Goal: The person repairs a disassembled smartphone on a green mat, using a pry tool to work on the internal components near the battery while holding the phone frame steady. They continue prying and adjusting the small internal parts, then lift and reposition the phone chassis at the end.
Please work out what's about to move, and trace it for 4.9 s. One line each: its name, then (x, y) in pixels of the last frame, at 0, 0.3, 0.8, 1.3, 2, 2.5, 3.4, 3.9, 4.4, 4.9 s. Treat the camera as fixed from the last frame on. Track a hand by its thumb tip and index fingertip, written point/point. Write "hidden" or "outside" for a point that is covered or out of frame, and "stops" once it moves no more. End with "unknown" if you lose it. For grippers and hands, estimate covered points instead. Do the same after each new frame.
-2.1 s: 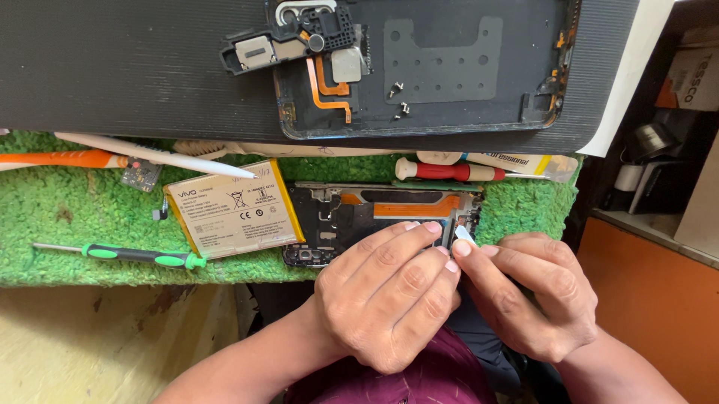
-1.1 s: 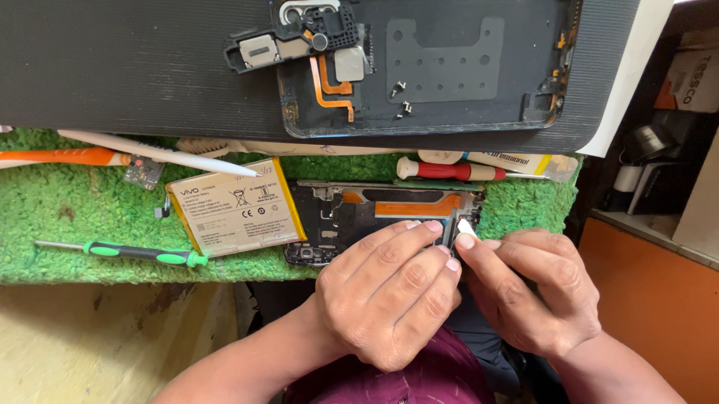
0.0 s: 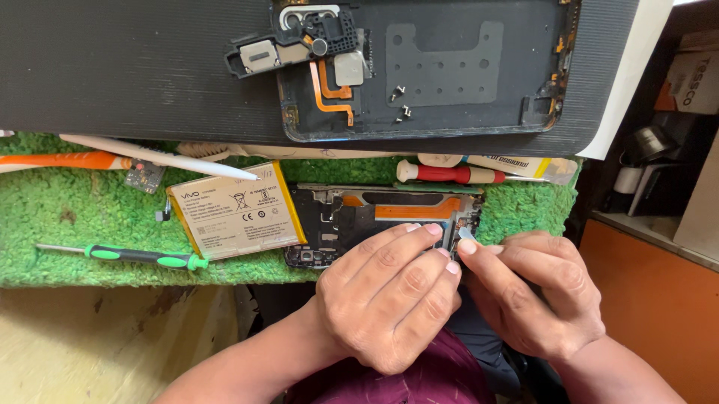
thin metal pry blade: (467, 236) (467, 234) (466, 237) (467, 238) (477, 225) (477, 225) (478, 223) (478, 225) (477, 241) (466, 238)
right hand: (476, 252)/(471, 244) (477, 252)/(471, 244) (476, 251)/(472, 245) (483, 246)/(480, 239) (493, 230)/(499, 217) (490, 228)/(499, 217) (491, 227)/(501, 217) (492, 230)/(501, 221) (490, 244)/(500, 232) (474, 256)/(483, 242)

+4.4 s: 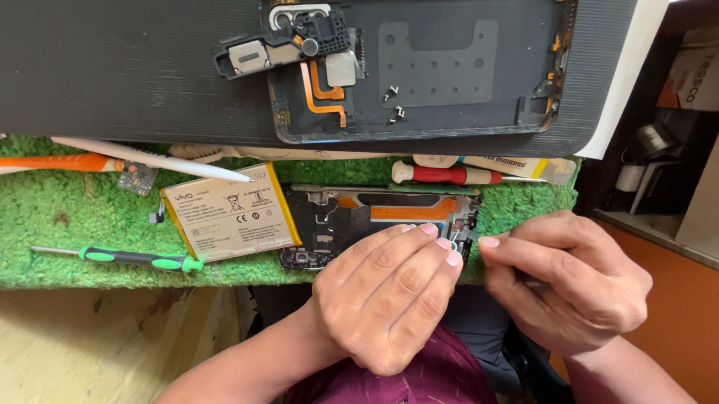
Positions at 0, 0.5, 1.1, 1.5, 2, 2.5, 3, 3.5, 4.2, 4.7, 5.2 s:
right hand: (488, 245)/(497, 233) (472, 256)/(481, 243) (468, 255)/(477, 246) (468, 251)/(478, 247) (473, 250)/(484, 242) stops

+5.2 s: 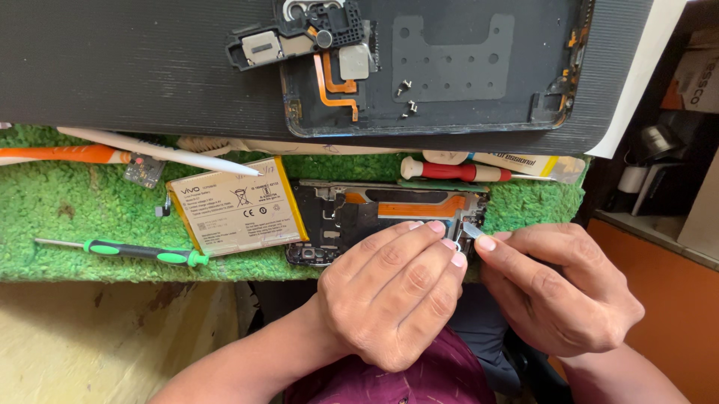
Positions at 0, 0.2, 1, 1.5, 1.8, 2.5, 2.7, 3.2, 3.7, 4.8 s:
thin metal pry blade: (474, 231) (473, 232) (474, 228) (475, 228) (474, 229) (474, 228) (472, 231) (484, 219) (497, 207) (500, 187)
open phone chassis with orange ribbon cable: (388, 224) (387, 224) (387, 224) (388, 224) (387, 224) (386, 224) (387, 224) (387, 223) (376, 228) (377, 242)
left hand: (455, 276)/(457, 252) (456, 279)/(456, 252) (456, 279)/(456, 252) (456, 278)/(456, 251) (456, 276)/(456, 252) (450, 274)/(455, 255) (449, 270)/(457, 252) (452, 270)/(460, 253) (443, 263)/(447, 253) (360, 232)/(368, 220)
right hand: (482, 245)/(489, 237) (481, 243)/(490, 237) (481, 242)/(490, 233) (485, 244)/(492, 236) (480, 242)/(489, 237) (483, 242)/(495, 237) (480, 240)/(490, 235) (497, 232)/(513, 229) (507, 213)/(529, 216) (508, 198)/(504, 197)

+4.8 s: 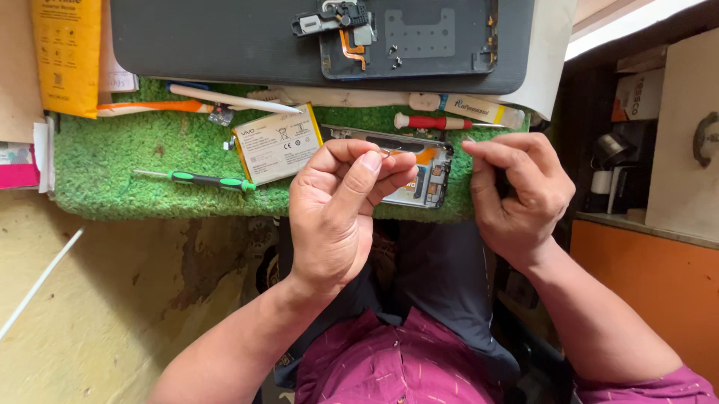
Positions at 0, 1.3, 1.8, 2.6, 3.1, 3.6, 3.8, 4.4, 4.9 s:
thin metal pry blade: (469, 140) (440, 181) stops
left hand: (367, 159)/(373, 152) (430, 202)/(434, 187) (429, 207)/(430, 189) stops
right hand: (476, 151)/(472, 144) (457, 196)/(450, 181) (456, 203)/(446, 188) stops

